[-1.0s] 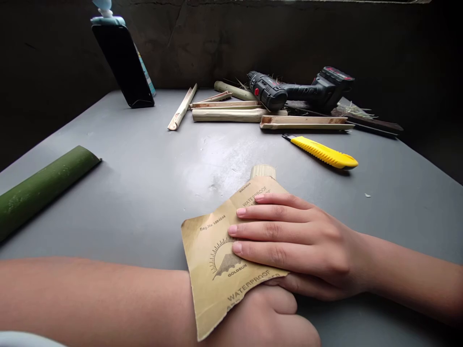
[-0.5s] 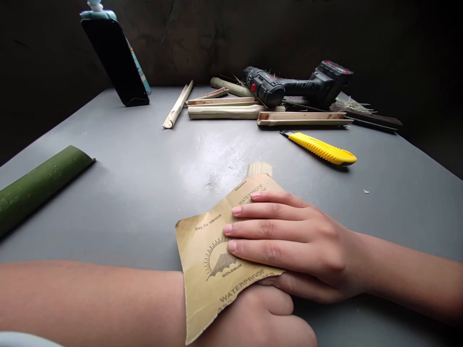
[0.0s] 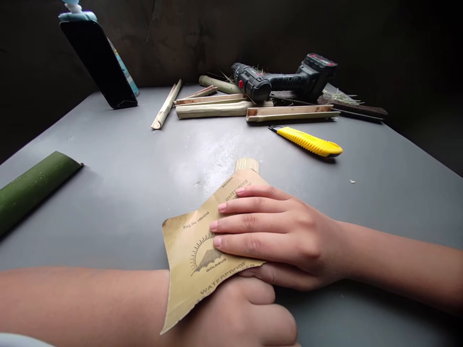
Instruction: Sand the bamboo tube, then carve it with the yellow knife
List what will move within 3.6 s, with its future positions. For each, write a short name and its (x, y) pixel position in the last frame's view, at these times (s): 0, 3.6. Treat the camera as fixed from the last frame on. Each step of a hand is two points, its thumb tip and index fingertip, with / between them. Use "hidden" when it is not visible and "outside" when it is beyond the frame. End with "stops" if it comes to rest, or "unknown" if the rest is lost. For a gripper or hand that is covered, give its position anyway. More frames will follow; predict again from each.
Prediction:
tan sandpaper sheet: (208, 239) (218, 231)
right hand: (246, 270)/(219, 246) (247, 258)/(231, 231)

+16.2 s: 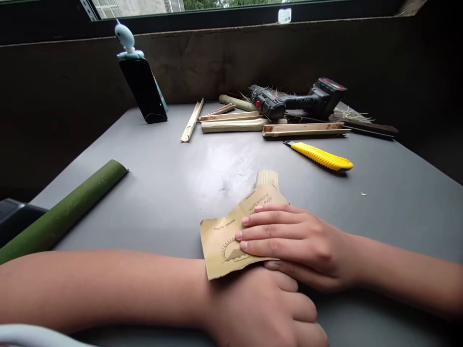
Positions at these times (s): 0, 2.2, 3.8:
tan sandpaper sheet: (237, 229) (246, 198) (245, 209)
right hand: (270, 251)/(246, 240) (273, 234)/(250, 222) (272, 240)/(251, 225)

